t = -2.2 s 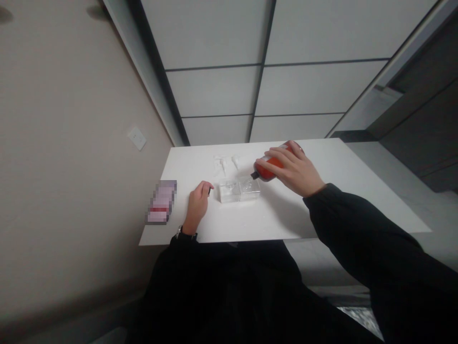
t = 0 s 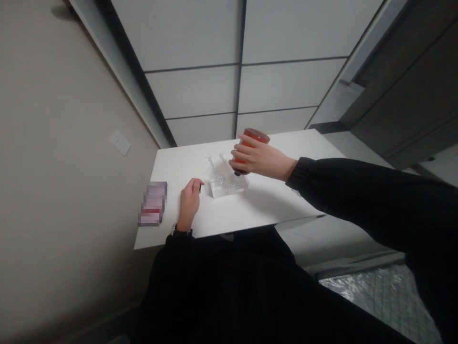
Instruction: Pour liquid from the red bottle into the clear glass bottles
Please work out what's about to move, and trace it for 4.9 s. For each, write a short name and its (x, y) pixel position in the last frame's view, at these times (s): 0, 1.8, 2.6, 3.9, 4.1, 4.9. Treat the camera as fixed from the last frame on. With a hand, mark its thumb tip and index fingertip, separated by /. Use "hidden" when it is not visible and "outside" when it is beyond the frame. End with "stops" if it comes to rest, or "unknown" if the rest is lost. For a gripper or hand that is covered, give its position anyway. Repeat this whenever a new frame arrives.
red bottle: (249, 149) (277, 164) (287, 210) (277, 177) (278, 167) (279, 165)
black bottle cap: (200, 187) (191, 183) (280, 208) (282, 166) (283, 154) (286, 152)
clear square glass bottle: (218, 188) (218, 188) (218, 188) (218, 188) (218, 183) (228, 183)
left hand: (197, 181)/(204, 186) (202, 181)/(205, 179) (267, 216)/(280, 216) (218, 190)/(206, 172) (222, 190)/(209, 166) (235, 193)/(231, 169)
right hand: (243, 157)/(232, 163) (268, 179)/(275, 154) (284, 216)/(286, 195) (268, 184)/(279, 164) (269, 176)/(286, 154) (241, 193)/(240, 178)

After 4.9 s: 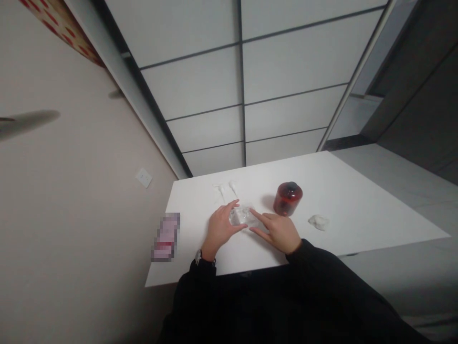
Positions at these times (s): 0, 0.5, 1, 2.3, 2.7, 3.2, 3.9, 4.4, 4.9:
clear square glass bottle: (237, 216) (237, 218) (236, 217) (235, 218) (236, 217) (237, 218) (236, 217) (233, 217) (220, 218)
clear square glass bottle: (254, 219) (252, 218) (250, 215) (250, 217) (251, 215) (251, 216) (251, 216) (247, 215) (235, 214)
crumpled white tissue: (318, 222) (318, 222) (317, 222) (342, 210) (333, 215) (251, 257) (251, 249) (330, 230) hidden
left hand: (246, 226)/(240, 201) (244, 227)/(241, 204) (244, 225)/(240, 204) (244, 224)/(241, 205) (245, 224)/(241, 205) (245, 225)/(241, 206) (245, 224)/(241, 205) (241, 222)/(237, 204) (230, 222)/(225, 206)
right hand: (251, 227)/(250, 210) (281, 217)/(280, 211) (315, 225)/(314, 220) (341, 208)/(339, 204) (328, 218)/(328, 212) (257, 263)/(246, 258) (262, 256)/(248, 248) (333, 237)/(324, 225) (244, 257)/(234, 246)

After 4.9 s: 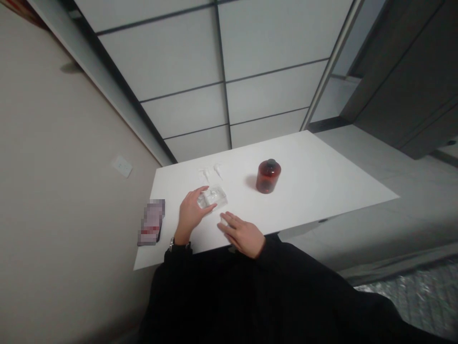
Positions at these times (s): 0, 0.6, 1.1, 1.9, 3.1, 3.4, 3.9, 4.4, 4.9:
clear square glass bottle: (204, 201) (191, 206) (205, 199) (216, 204) stops
clear square glass bottle: (218, 196) (206, 201) (220, 196) (235, 197) stops
white pump top: (205, 174) (205, 174) (205, 174) (205, 174) (203, 176) (202, 172) (201, 169) (198, 167) (197, 167)
left hand: (214, 203)/(208, 188) (200, 208)/(193, 194) (215, 203)/(209, 188) (204, 180)/(199, 170) (207, 175)/(204, 169) (204, 169)/(200, 164) (202, 165)/(199, 166) (201, 166)/(197, 161) (199, 165)/(197, 160)
right hand: (228, 233)/(219, 225) (221, 241)/(213, 228) (335, 205)/(336, 193) (307, 203)/(312, 183) (297, 210)/(291, 192) (298, 209)/(292, 193) stops

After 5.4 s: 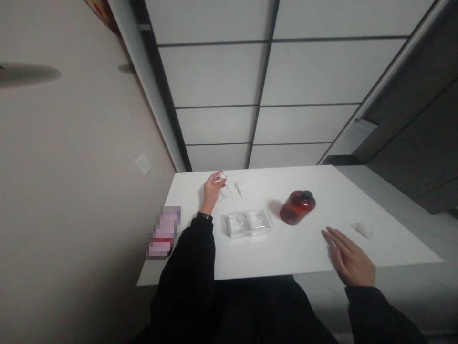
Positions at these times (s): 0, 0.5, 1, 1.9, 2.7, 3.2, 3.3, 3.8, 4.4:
white pump top: (223, 179) (236, 204) (236, 215) (237, 216) (237, 216) (237, 216) (237, 216) (236, 218) (234, 220)
left hand: (227, 178)/(222, 172) (244, 210)/(240, 200) (243, 221)/(242, 209) (245, 227)/(240, 211) (245, 226)/(241, 210) (247, 224)/(238, 213) (247, 222)/(238, 215) stops

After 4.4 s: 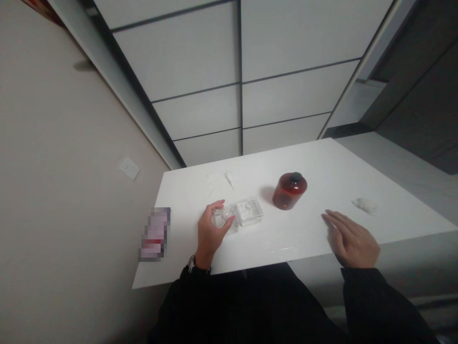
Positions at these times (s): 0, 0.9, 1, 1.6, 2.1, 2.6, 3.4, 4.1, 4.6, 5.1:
clear square glass bottle: (225, 219) (218, 218) (218, 218) (220, 218) (223, 218) (227, 219) (232, 230) stops
white pump top: (228, 177) (228, 177) (228, 177) (228, 177) (228, 177) (228, 177) (226, 175) (248, 195) (248, 201) (255, 205)
left hand: (230, 216)/(223, 209) (220, 211)/(214, 208) (220, 211)/(213, 209) (220, 213)/(217, 212) (223, 213)/(222, 211) (236, 219)/(216, 199) (232, 170)/(227, 168) (252, 204)/(249, 193) (248, 208)/(251, 200) (266, 222)/(270, 191)
right hand: (334, 226)/(324, 213) (334, 227)/(324, 213) (334, 227)/(324, 213) (334, 227)/(324, 213) (335, 227)/(324, 214) (288, 237)/(286, 215) (337, 270)/(330, 252) (257, 224)/(256, 199) (247, 219)/(245, 198) (248, 218)/(245, 199)

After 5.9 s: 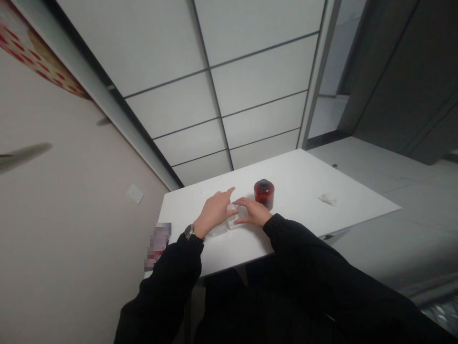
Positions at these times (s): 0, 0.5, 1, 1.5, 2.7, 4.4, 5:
clear square glass bottle: (217, 230) (217, 230) (217, 230) (219, 220) (213, 219) stops
left hand: (239, 213)/(240, 191) (233, 214)/(235, 191) (235, 212)/(235, 191) (229, 227)/(218, 196) (222, 227)/(219, 211) (222, 226)/(219, 211) (222, 226)/(217, 214)
right hand: (235, 224)/(231, 205) (234, 224)/(231, 205) (235, 224)/(231, 206) (262, 207)/(259, 196) (312, 194)/(304, 197) unknown

